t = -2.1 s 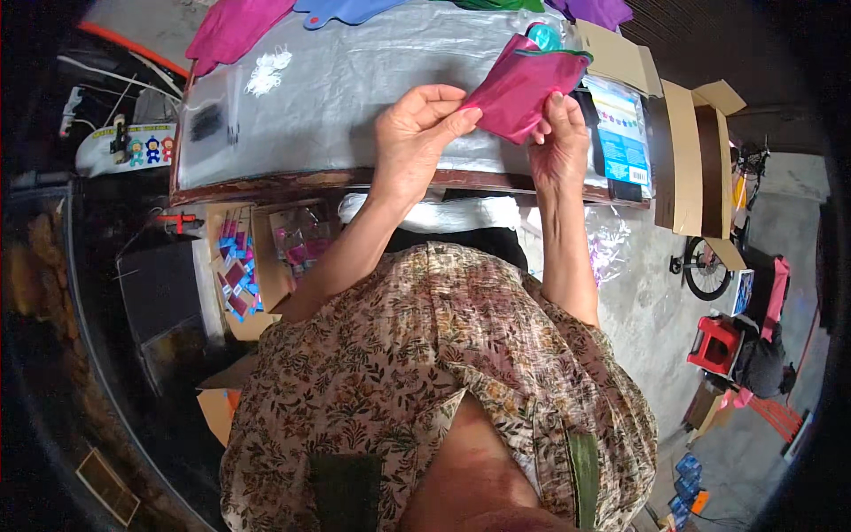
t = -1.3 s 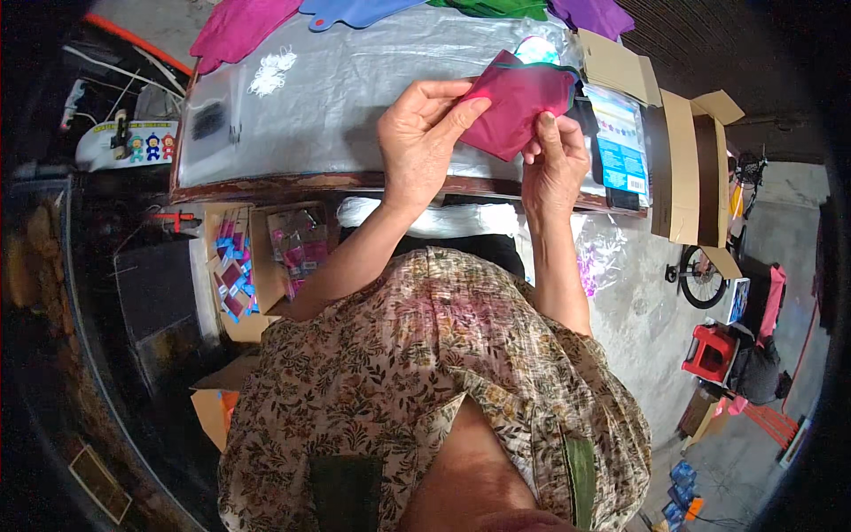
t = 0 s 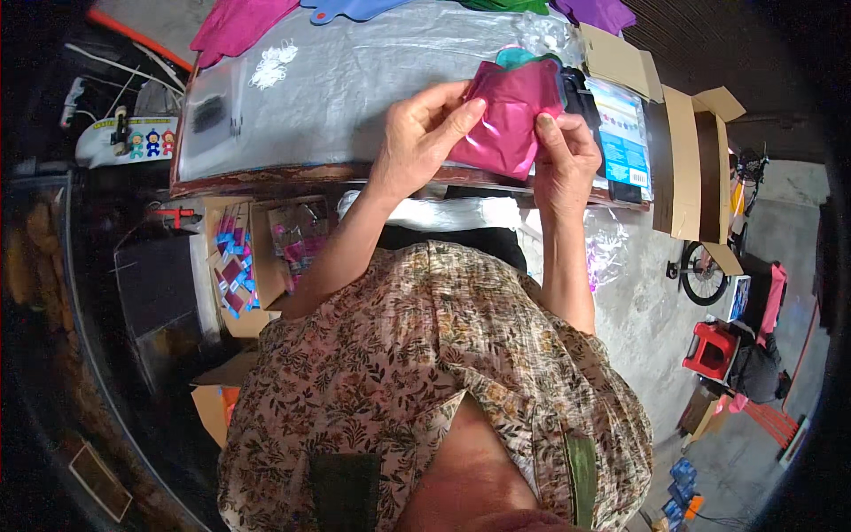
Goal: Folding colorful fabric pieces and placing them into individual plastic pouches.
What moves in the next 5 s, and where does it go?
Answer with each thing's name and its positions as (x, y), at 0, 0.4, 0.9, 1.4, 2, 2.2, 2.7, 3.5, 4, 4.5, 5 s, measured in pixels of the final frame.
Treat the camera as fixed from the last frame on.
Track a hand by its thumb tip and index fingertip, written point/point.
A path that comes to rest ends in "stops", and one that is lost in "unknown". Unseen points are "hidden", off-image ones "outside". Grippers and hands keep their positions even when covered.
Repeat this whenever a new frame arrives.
folded pink foil balloon bundle: (511, 114) (492, 118) (485, 115) (488, 105) (464, 114) (461, 124) (453, 116) (445, 112) stops
left hand: (478, 102)/(484, 94) (465, 93)/(453, 117) (454, 100)/(455, 94) (456, 87)/(453, 82) (436, 134)/(435, 124) (435, 156)/(435, 146) (435, 144)/(425, 142) (433, 134)/(411, 137) (432, 138)/(409, 143) (436, 141)/(424, 104) (423, 145)/(425, 118)
right hand: (541, 119)/(548, 124) (524, 119)/(527, 119) (516, 115)/(516, 116) (517, 95)/(516, 88) (506, 133)/(507, 126) (498, 159)/(502, 153) (484, 142)/(493, 138) (472, 131)/(489, 129) (470, 153)/(461, 136) (473, 156)/(457, 139) (472, 149)/(457, 136)

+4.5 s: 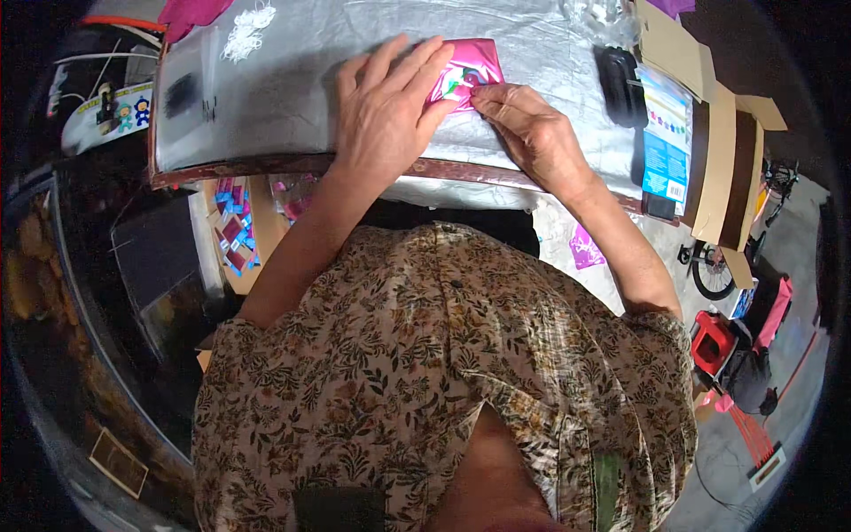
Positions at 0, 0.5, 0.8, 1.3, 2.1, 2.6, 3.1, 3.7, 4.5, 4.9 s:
folded pink foil balloon bundle: (465, 72) (460, 70) (458, 63) (465, 71) (486, 72) (483, 71) (496, 71) (519, 75) (688, 149) (685, 189)
left hand: (454, 102)/(442, 60) (439, 106)/(442, 76) (428, 100)/(426, 95) (430, 49)/(432, 41) (441, 27)/(464, 32) (437, 19)/(460, 29) (451, 18)/(470, 24) (503, 37)/(509, 40) (638, 63)/(630, 20) (620, 42)/outside
right hand: (495, 121)/(478, 102) (494, 113)/(479, 98) (490, 104)/(477, 90) (502, 64)/(498, 60) (516, 53)/(506, 57) (535, 46)/(531, 55) (538, 48)/(532, 56) (548, 75)/(541, 71) (693, 175)/(689, 166) (691, 217)/(690, 207)

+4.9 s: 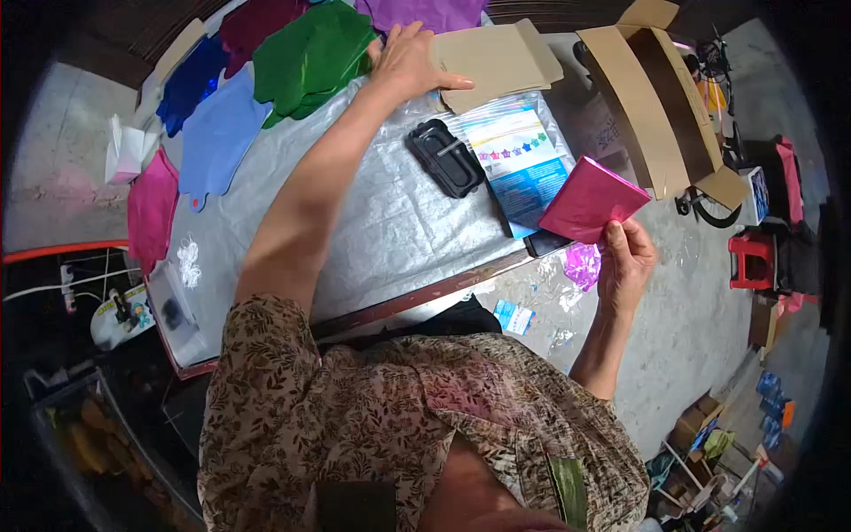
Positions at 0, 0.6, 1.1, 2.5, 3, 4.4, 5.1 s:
folded pink foil balloon bundle: (592, 201) (547, 191) (336, 220) (316, 207) (328, 203) (321, 208) (329, 196)
brown and blue cardboard backing card: (487, 63) (446, 34) (293, 213) (310, 209) (331, 200) (313, 212) (316, 200)
left hand: (461, 84)/(429, 35) (375, 26)/(370, 23) (245, 214)/(247, 206) (338, 229)/(309, 180) (344, 226)/(321, 180) (337, 231)/(301, 182) (357, 213)/(322, 162)
right hand: (612, 226)/(607, 215) (574, 208)/(569, 202) (367, 218)/(369, 219) (329, 209)/(318, 173) (369, 182)/(347, 154) (360, 203)/(331, 183) (358, 193)/(336, 173)

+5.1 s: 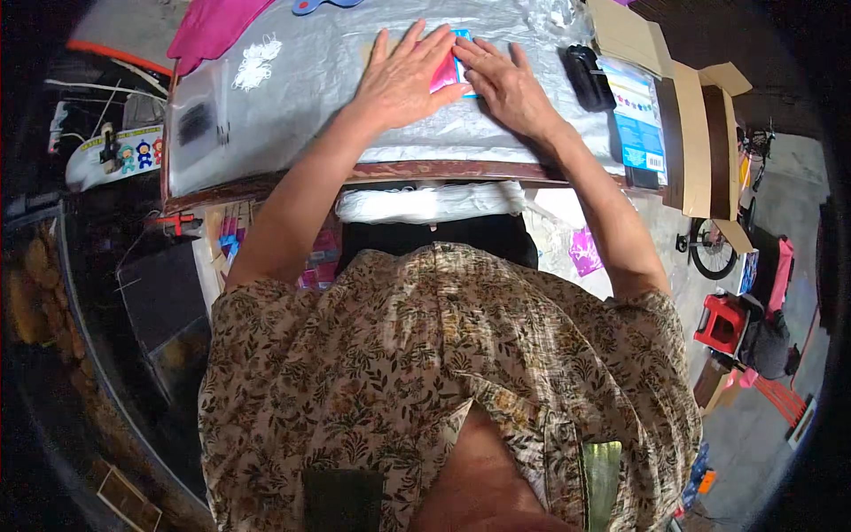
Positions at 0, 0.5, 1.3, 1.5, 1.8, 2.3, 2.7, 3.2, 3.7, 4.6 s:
folded pink foil balloon bundle: (443, 65) (442, 69) (452, 63) (462, 75) (462, 69) (455, 64) (451, 69) (448, 71) (467, 70) (491, 101)
brown and blue cardboard backing card: (423, 65) (423, 70) (440, 62) (451, 76) (450, 71) (443, 71) (442, 75) (440, 76) (451, 69) (468, 99)
small white ribbon coil: hidden hidden hidden (261, 61) (292, 94) (397, 63) hidden hidden hidden hidden
left hand: (463, 93)/(451, 33) (465, 93)/(451, 35) (449, 72)/(436, 29) (298, 77)/(294, 66) (285, 111)/(278, 94) (382, 67)/(377, 57) (434, 74)/(423, 46) (416, 76)/(399, 51) (440, 67)/(430, 51) (233, 124)/(231, 114)
right hand: (473, 76)/(458, 49) (475, 53)/(479, 42) (485, 61)/(491, 74) (497, 70)/(499, 84) (498, 68)/(497, 79) (488, 70)/(493, 76) (483, 72)/(491, 80) (478, 72)/(484, 80) (504, 80)/(502, 80) (525, 124)/(526, 130)

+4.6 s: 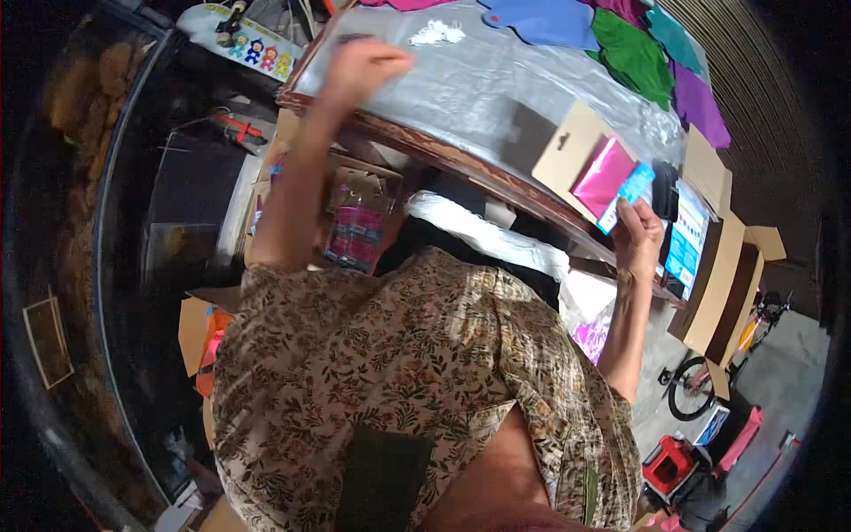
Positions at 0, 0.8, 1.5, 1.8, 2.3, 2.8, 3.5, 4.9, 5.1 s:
folded pink foil balloon bundle: (605, 176) (599, 189) (623, 191) (637, 164) (602, 87) (599, 86) (624, 101) (662, 227) (648, 219)
brown and blue cardboard backing card: (590, 166) (586, 177) (612, 183) (629, 153) (597, 79) (589, 81) (615, 90) (650, 213) (635, 207)
clear plastic pouch: hidden (355, 52) (512, 104) (533, 122) hidden hidden (363, 49) (553, 122) (553, 125)
left hand: (410, 70)/(408, 62) (338, 49)/(342, 48) (535, 100)/(530, 95) (566, 115)/(564, 109) (505, 153)/(516, 138) (355, 22)/(363, 12) (382, 25)/(362, 3) (565, 132)/(571, 108) (565, 138)/(560, 109)
right hand: (620, 204)/(619, 208) (616, 217)/(614, 211) (637, 219)/(636, 221) (645, 189)/(646, 192) (608, 116)/(605, 109) (606, 114)/(602, 108) (629, 133)/(631, 135) (668, 255)/(670, 254) (657, 243)/(658, 244)

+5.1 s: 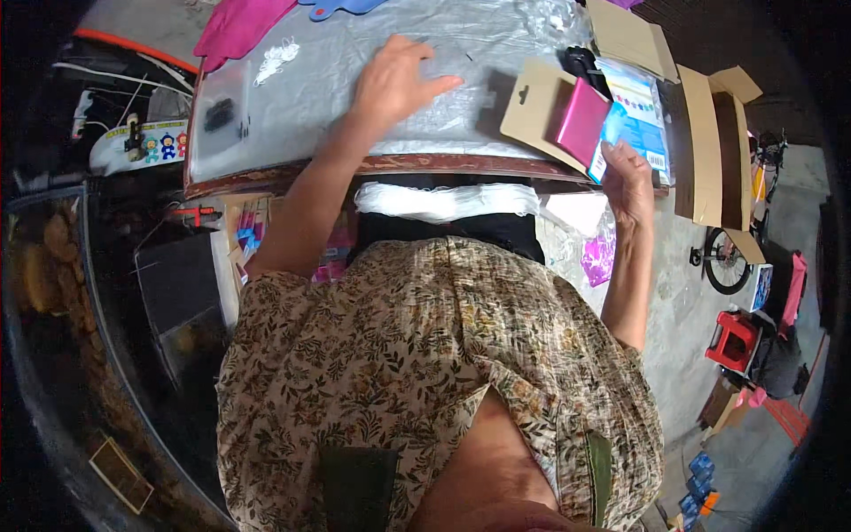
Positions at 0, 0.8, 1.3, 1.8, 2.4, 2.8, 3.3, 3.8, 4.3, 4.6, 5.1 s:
folded pink foil balloon bundle: (582, 122) (517, 96) (507, 81) (493, 85) (467, 79) (450, 75) (426, 74) (465, 63) (459, 61) (426, 50) (415, 45)
brown and blue cardboard backing card: (561, 116) (505, 100) (495, 85) (484, 86) (458, 78) (439, 77) (415, 75) (447, 58) (440, 53) (408, 41) (403, 37)
clear plastic pouch: (425, 77) (408, 79) (406, 79) (411, 84) (405, 80) (400, 80) (393, 79) (398, 68) (387, 62) (392, 33) (390, 28)
left hand: (446, 83)/(427, 56) (432, 82)/(421, 71) (434, 92)/(421, 95) (441, 96)/(429, 99) (439, 93)/(428, 96) (431, 93)/(420, 97) (422, 93)/(412, 95) (466, 156)/(447, 108) (469, 116)/(425, 40) (396, 71)/(418, 66) (424, 84)/(427, 63)
right hand: (605, 144)/(607, 145) (549, 108)/(547, 110) (541, 91)/(537, 93) (523, 89)/(527, 97) (496, 80)/(501, 85) (477, 74)/(478, 76) (446, 74)/(449, 75) (494, 75)/(479, 70) (489, 83)/(469, 72) (465, 79)/(460, 75) (469, 60)/(477, 43)

